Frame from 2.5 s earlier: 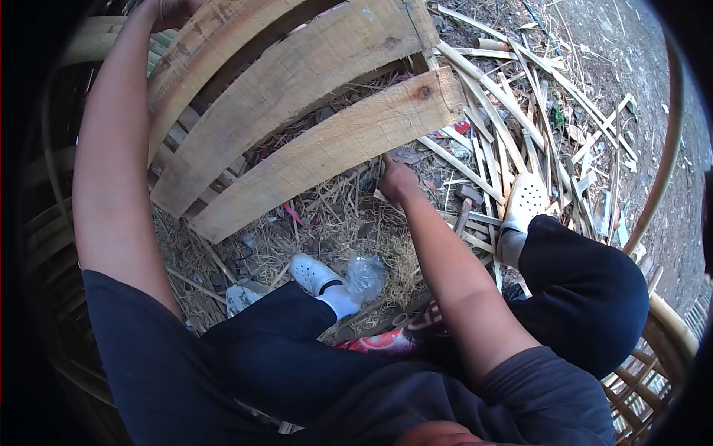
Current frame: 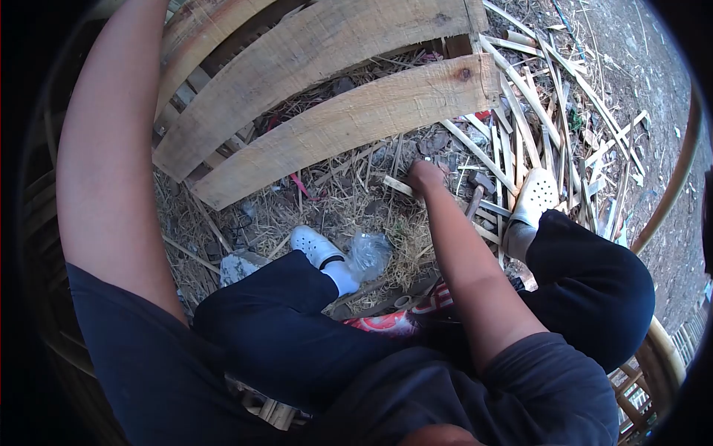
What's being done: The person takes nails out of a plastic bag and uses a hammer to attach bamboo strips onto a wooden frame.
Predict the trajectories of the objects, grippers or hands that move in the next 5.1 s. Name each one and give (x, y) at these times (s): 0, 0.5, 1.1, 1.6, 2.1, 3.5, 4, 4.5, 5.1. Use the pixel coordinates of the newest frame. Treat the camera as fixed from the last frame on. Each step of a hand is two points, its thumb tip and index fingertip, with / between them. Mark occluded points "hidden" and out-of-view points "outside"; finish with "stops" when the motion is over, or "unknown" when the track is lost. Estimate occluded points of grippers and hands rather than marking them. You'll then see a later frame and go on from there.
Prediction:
clear plastic bag of nails: (369, 255) (369, 255) (369, 255) (369, 255) (369, 255) (342, 280) (380, 365) (379, 351) (397, 318)

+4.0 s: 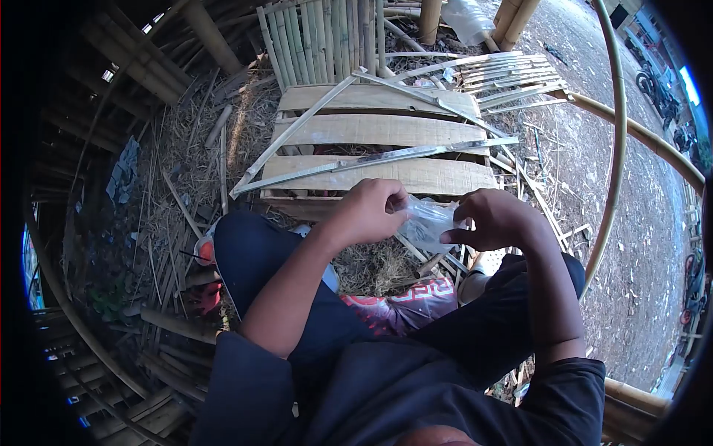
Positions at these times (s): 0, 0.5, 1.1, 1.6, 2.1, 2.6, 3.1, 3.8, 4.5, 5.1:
clear plastic bag of nails: (429, 224) (431, 214) (441, 201) (441, 216) (448, 227) (448, 230) (452, 240) (507, 185) (510, 191) (506, 195)
left hand: (408, 216)/(401, 208) (416, 202)/(426, 197) (431, 230)/(432, 232) (440, 263)/(452, 266) (439, 280)/(448, 283) (437, 293)/(447, 297) (437, 289)/(447, 296) (442, 207)/(432, 181) (433, 198)/(434, 174) (433, 200)/(435, 164)
right hand: (446, 230)/(463, 229) (431, 204)/(443, 212) (418, 231)/(420, 226) (418, 241)/(421, 237) (420, 239)/(427, 229) (425, 245)/(430, 242) (431, 264)/(434, 261) (468, 192)/(458, 165) (471, 181)/(468, 170) (462, 188)/(454, 166)

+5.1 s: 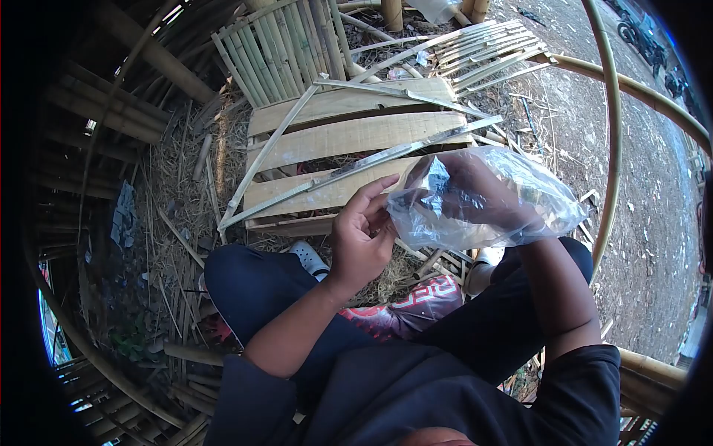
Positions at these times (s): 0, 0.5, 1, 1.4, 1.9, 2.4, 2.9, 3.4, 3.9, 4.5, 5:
clear plastic bag of nails: (481, 198) (472, 200) (436, 234) (410, 266) (385, 268) (380, 276) stops
hammer with wooden handle: (431, 260) (431, 260) (431, 260) (431, 260) (431, 260) (431, 260) (436, 254) (439, 250) (440, 248) (453, 235) (517, 212)
small metal nail: hidden hidden hidden hidden hidden (405, 233) (387, 247) (378, 244) (377, 236) (425, 259) (402, 251)
left hand: (399, 217)/(394, 177) (374, 205)/(371, 184) (389, 275)/(378, 216) (377, 275)/(385, 253) (355, 266)/(358, 261) (366, 266)/(368, 257) (382, 255)/(383, 244) (375, 245)/(374, 238) (376, 243)/(376, 233) (417, 264)/(424, 251) (401, 258)/(406, 244)
right hand: (427, 200)/(417, 175) (428, 208)/(419, 202) (412, 266)/(404, 258) (400, 286)/(393, 280) (407, 263)/(404, 260) (406, 230)/(408, 231) (391, 246)/(391, 249) (396, 248)/(407, 262) (418, 268)/(423, 266) (450, 227)/(449, 237) (499, 205)/(493, 223)

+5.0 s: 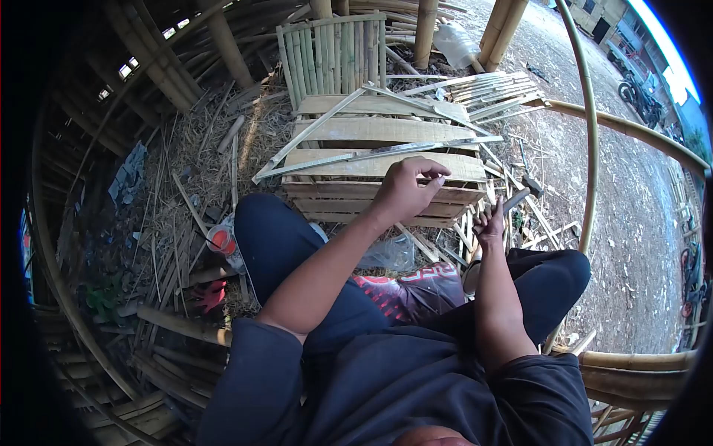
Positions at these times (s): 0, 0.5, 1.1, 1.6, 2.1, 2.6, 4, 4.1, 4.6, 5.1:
hammer with wooden handle: (513, 202) (522, 187) (548, 104) (539, 127) (544, 129) (544, 128) (550, 134) (549, 134) (545, 132) (543, 133)
small metal nail: (443, 177) (422, 166) (411, 161) (424, 142) (423, 134) (424, 141) (430, 137) stops
left hand: (442, 181)/(446, 174) (424, 169)/(424, 164) (414, 167)/(414, 161) (426, 145)/(423, 139) (423, 134)/(423, 130) (426, 141)/(426, 137) (431, 137)/(430, 133) stops
right hand: (498, 197)/(493, 211) (496, 187)/(497, 203) (519, 125)/(535, 138) (523, 133)/(533, 137) (528, 137)/(534, 142) (531, 137)/(531, 140) (537, 141)/(536, 143) (537, 141)/(536, 143) (534, 141)/(530, 142) (530, 142)/(535, 148)

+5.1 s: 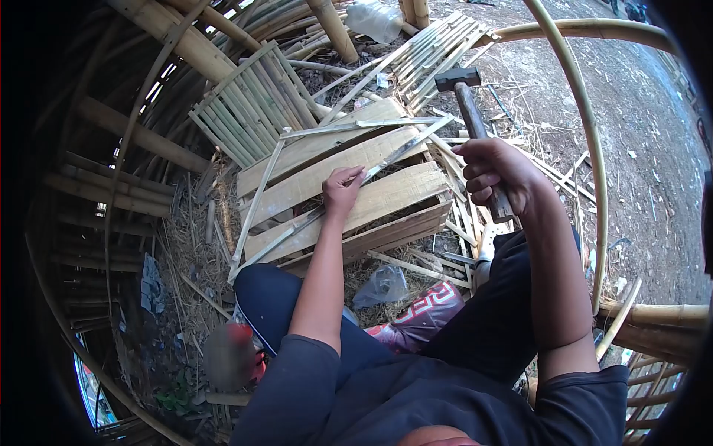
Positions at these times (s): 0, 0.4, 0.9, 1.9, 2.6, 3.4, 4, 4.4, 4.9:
hammer with wooden handle: (474, 124) (445, 115) (391, 166) (390, 181) (386, 183) (390, 176) (387, 186) (386, 185) (385, 181)
left hand: (364, 174)/(361, 169) (365, 177)/(363, 172) (364, 176)/(360, 177) (364, 176)/(359, 177) (364, 177)/(358, 180) (365, 176)/(359, 179) (367, 178)/(361, 175) (341, 168)/(344, 162) (339, 175)/(325, 155)
right hand: (459, 147)/(471, 153) (458, 158)/(470, 165) (398, 198)/(414, 205) (398, 201)/(422, 212) stops

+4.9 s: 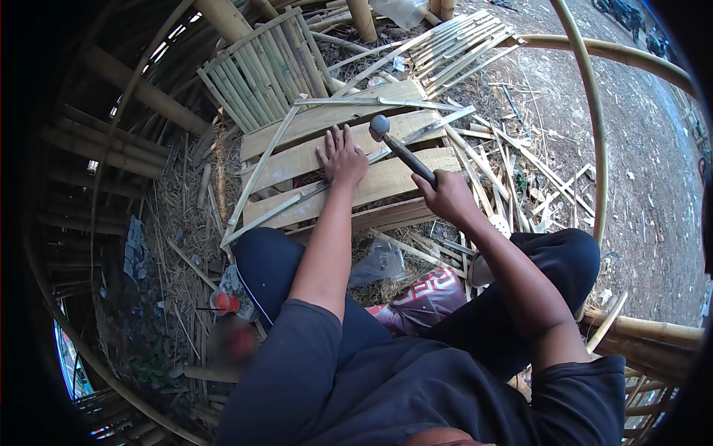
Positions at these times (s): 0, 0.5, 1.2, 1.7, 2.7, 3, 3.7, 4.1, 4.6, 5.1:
hammer with wooden handle: (408, 157) (405, 166) (406, 173) (409, 168) (390, 175) (393, 175) (402, 162) (419, 149) (408, 158) (402, 152)
right hand: (415, 179)/(435, 193) (411, 188)/(430, 200) (409, 197)/(422, 209) (408, 195)/(420, 207) (407, 198)/(424, 201) (411, 195)/(424, 200) (413, 186)/(430, 193) (422, 169)/(438, 186) (411, 177)/(431, 192) (410, 176)/(430, 191)

